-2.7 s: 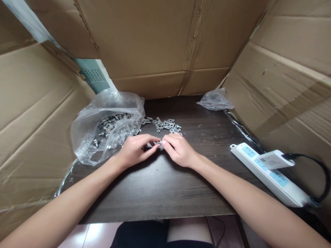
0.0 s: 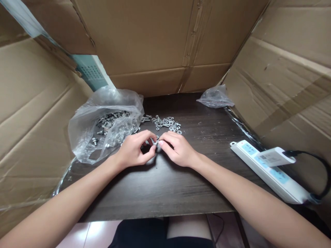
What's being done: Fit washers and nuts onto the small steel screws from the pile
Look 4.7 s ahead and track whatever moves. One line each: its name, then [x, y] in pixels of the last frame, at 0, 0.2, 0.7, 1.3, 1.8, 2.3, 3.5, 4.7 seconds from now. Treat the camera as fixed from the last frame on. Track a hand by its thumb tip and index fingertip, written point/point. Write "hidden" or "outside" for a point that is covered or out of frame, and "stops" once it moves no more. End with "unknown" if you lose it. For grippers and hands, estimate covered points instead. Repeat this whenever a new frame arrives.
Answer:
right hand: [159, 142]/[161, 148] [159, 142]/[160, 148] [159, 144]/[160, 149] [160, 141]/[160, 145] [161, 141]/[162, 147] [160, 141]/[162, 147] [160, 145]/[164, 148] [160, 148]/[165, 150]

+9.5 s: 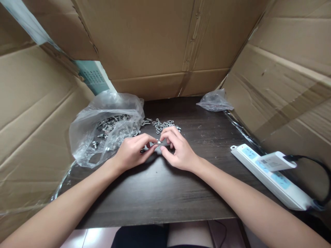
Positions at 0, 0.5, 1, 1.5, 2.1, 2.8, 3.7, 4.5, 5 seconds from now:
right hand: [162, 147]/[160, 143] [163, 142]/[162, 146] [162, 143]/[163, 150] [161, 145]/[162, 150] [161, 144]/[162, 149] [161, 145]/[161, 147] [161, 146]/[160, 149] stops

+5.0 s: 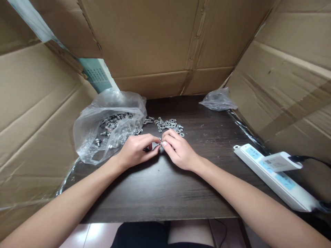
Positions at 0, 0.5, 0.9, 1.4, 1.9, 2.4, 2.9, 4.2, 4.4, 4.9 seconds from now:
right hand: [163, 143]/[164, 149] [163, 144]/[163, 146] [163, 142]/[164, 148] [163, 144]/[163, 147] [164, 144]/[163, 146] [164, 144]/[163, 148] [163, 145]/[163, 147] [164, 146]/[163, 142] [164, 146]/[163, 143] [163, 145]/[163, 146]

